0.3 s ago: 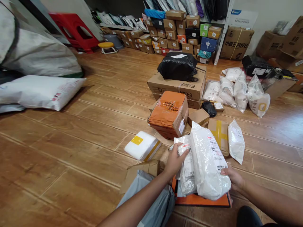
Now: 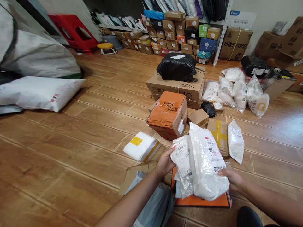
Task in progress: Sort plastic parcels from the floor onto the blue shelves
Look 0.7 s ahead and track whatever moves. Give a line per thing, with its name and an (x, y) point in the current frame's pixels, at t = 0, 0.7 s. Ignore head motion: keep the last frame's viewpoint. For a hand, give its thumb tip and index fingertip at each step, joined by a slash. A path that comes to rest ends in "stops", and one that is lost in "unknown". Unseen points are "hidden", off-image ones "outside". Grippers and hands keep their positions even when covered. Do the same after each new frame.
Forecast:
long puffy white plastic parcel: (207, 161) (192, 162)
right hand: (216, 176)/(210, 169) (201, 175)/(193, 166)

